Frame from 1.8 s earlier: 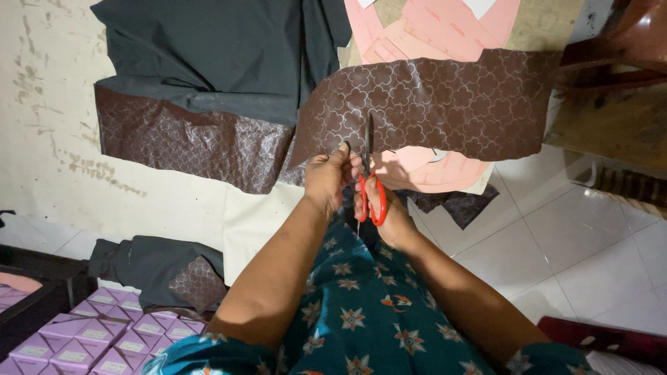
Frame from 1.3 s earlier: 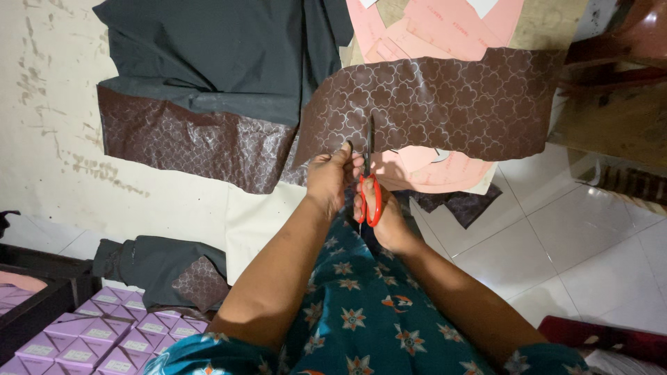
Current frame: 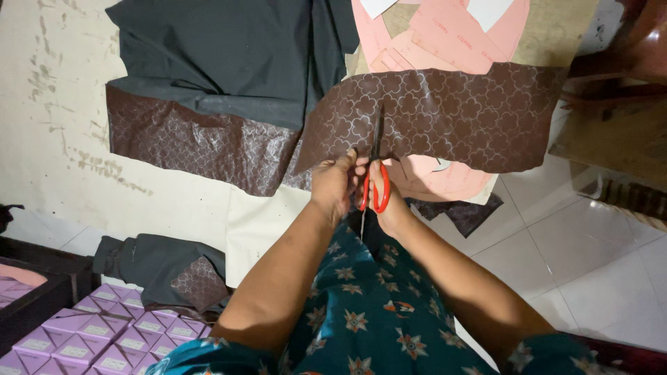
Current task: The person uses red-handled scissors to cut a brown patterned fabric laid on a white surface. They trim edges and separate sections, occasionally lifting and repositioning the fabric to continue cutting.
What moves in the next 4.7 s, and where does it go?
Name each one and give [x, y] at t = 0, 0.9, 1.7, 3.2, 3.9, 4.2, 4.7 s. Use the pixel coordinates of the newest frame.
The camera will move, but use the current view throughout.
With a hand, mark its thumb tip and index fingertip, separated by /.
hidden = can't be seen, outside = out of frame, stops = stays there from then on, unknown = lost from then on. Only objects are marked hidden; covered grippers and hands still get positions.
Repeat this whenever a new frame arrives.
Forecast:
red-handled scissors: [375, 164] [377, 167] [377, 153] [373, 136] [371, 94] stops
long brown patterned fabric strip: [454, 118] [452, 115] [442, 121] [445, 112] [449, 97] [451, 97] [450, 103]
left hand: [356, 142]/[363, 153] [345, 137]/[342, 148] [344, 148]/[340, 160] [335, 141]/[332, 155] [326, 110]/[324, 121] [323, 114]/[321, 125] [322, 118]/[320, 129]
right hand: [375, 159]/[356, 164] [375, 159]/[360, 172] [376, 141]/[360, 167] [371, 124]/[356, 143] [374, 77]/[339, 91] [372, 76]/[343, 85] [375, 78]/[349, 93]

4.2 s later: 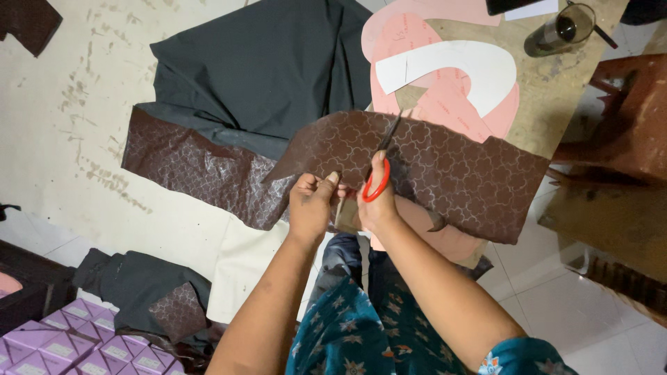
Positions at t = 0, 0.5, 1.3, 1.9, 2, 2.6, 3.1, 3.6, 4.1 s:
red-handled scissors: [381, 156] [383, 156] [362, 143] [361, 151] [362, 149] [358, 147] [351, 193] [354, 181] [500, 283]
long brown patterned fabric strip: [448, 174] [448, 178] [441, 177] [447, 187] [447, 187] [447, 187] [447, 187] [447, 187] [442, 178]
small brown patterned fabric offcut: hidden hidden hidden [306, 181] [316, 191] [346, 214] [347, 233] [350, 231] [448, 285]
left hand: [336, 169]/[333, 178] [334, 172]/[331, 180] [313, 163]/[311, 172] [317, 194]/[322, 196] [324, 211]/[327, 212] [355, 204]/[339, 181] [347, 197]/[333, 161] [344, 161]/[333, 159] [352, 157]/[328, 141]
right hand: [383, 144]/[357, 146] [385, 145]/[360, 153] [362, 134]/[346, 158] [354, 140]/[350, 158] [361, 139]/[350, 152] [338, 169]/[340, 159] [350, 193]/[362, 176] [352, 190]/[363, 172] [488, 292]/[494, 280]

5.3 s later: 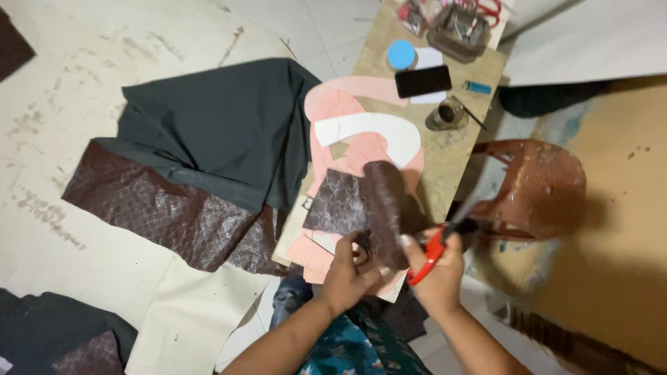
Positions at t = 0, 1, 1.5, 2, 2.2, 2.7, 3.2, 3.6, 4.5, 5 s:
red-handled scissors: [442, 237] [406, 160] [421, 130] [435, 155] [423, 180] [408, 265] [384, 248] [379, 253] [326, 178] [345, 189]
long brown patterned fabric strip: [373, 208] [288, 247] [274, 219] [266, 225] [277, 246] [186, 308] [181, 316] [183, 322] [221, 255] [214, 253]
left hand: [377, 266]/[357, 240] [228, 144]/[229, 145] [225, 170]/[236, 109] [236, 177]/[255, 147] [242, 208]/[273, 160] [204, 229]/[228, 181] [207, 243]/[231, 207] [210, 247]/[236, 213] [194, 190]/[209, 142] [201, 179]/[222, 147]
right hand: [408, 238]/[427, 235] [380, 176]/[384, 169] [381, 152]/[392, 140] [386, 193]/[406, 167] [400, 206]/[406, 179] [415, 288]/[401, 271] [386, 275]/[374, 255] [385, 273]/[372, 265] [331, 195]/[339, 202] [348, 203]/[350, 211]

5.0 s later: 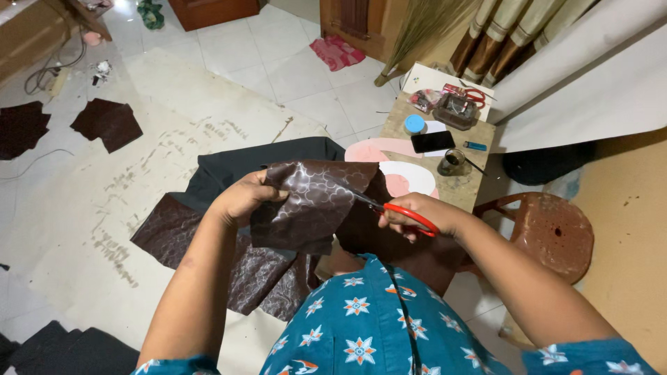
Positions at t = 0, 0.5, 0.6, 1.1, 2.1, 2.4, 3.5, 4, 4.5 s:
red-handled scissors: [382, 207] [390, 211] [390, 212] [393, 216] [394, 217] [394, 223] [398, 227] stops
long brown patterned fabric strip: [318, 203] [323, 203] [324, 203] [325, 201] [333, 206] [333, 211] [346, 204] [347, 208] [346, 209]
left hand: [283, 196]/[297, 178] [289, 194]/[305, 173] [290, 195]/[307, 172] [294, 195]/[310, 173] [300, 200]/[319, 177] [300, 204]/[323, 185] [313, 199]/[328, 178] [317, 205]/[333, 184] [316, 205]/[330, 189]
right hand: [386, 215]/[386, 228] [394, 213]/[389, 229] [395, 216]/[391, 229] [397, 222]/[395, 233] [400, 223]/[398, 236] [404, 235]/[403, 240] [411, 228]/[397, 246] stops

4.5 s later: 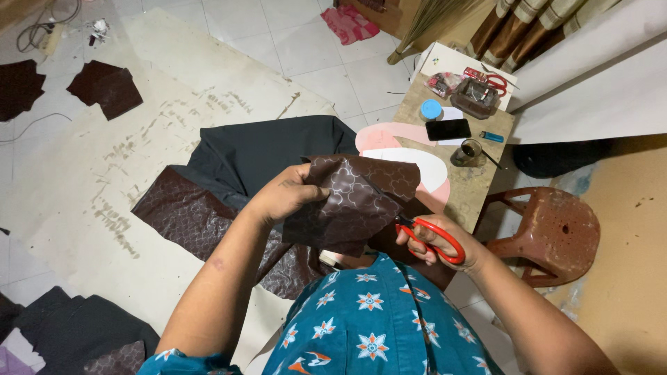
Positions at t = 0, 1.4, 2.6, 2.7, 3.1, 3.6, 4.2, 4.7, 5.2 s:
red-handled scissors: [409, 225] [416, 241] [416, 250] [417, 251] [417, 252] [417, 251] [431, 242] [432, 249] [429, 254]
long brown patterned fabric strip: [356, 200] [368, 212] [374, 216] [375, 217] [377, 213] [377, 213] [387, 203] [388, 208] [389, 209]
left hand: [325, 194]/[341, 177] [335, 211]/[354, 189] [342, 221]/[355, 205] [343, 221]/[356, 206] [347, 218]/[358, 205] [352, 218]/[359, 209] [355, 208]/[356, 144] [351, 220]/[362, 154] [355, 219]/[363, 155]
right hand: [421, 227]/[404, 243] [421, 239]/[409, 255] [412, 259]/[410, 267] [411, 258]/[409, 267] [410, 259]/[412, 270] [409, 259]/[422, 272] [430, 253]/[430, 261] [437, 261]/[433, 266] [426, 266]/[426, 271]

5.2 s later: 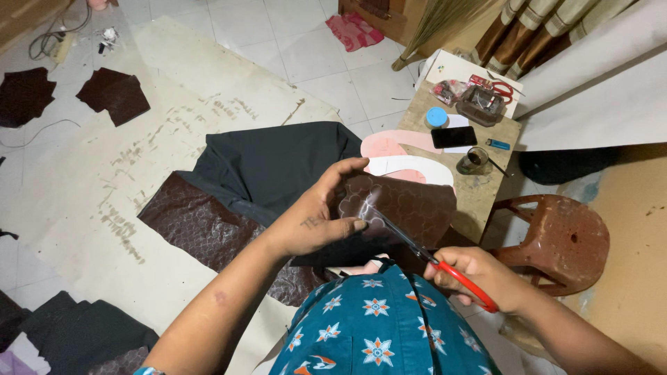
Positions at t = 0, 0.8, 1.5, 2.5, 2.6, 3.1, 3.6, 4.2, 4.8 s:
red-handled scissors: [435, 262] [469, 289] [414, 241] [385, 224] [384, 224] [382, 229] [392, 229] [414, 240] [391, 237]
long brown patterned fabric strip: [394, 217] [400, 223] [388, 216] [369, 212] [368, 212] [366, 215] [365, 216] [364, 235] [356, 246]
left hand: [360, 227]/[368, 162] [358, 231]/[380, 173] [359, 225]/[349, 150] [346, 222]/[333, 162] [345, 223]/[331, 163] [342, 226]/[332, 166] [339, 235]/[342, 174] [340, 238]/[350, 195] [343, 257]/[361, 235]
right hand: [432, 275]/[432, 280] [480, 286]/[471, 310] [419, 249]/[411, 265] [381, 237]/[393, 248] [381, 236]/[386, 247] [392, 227]/[382, 254] [396, 226]/[399, 253] [415, 223]/[432, 263] [399, 238]/[405, 263]

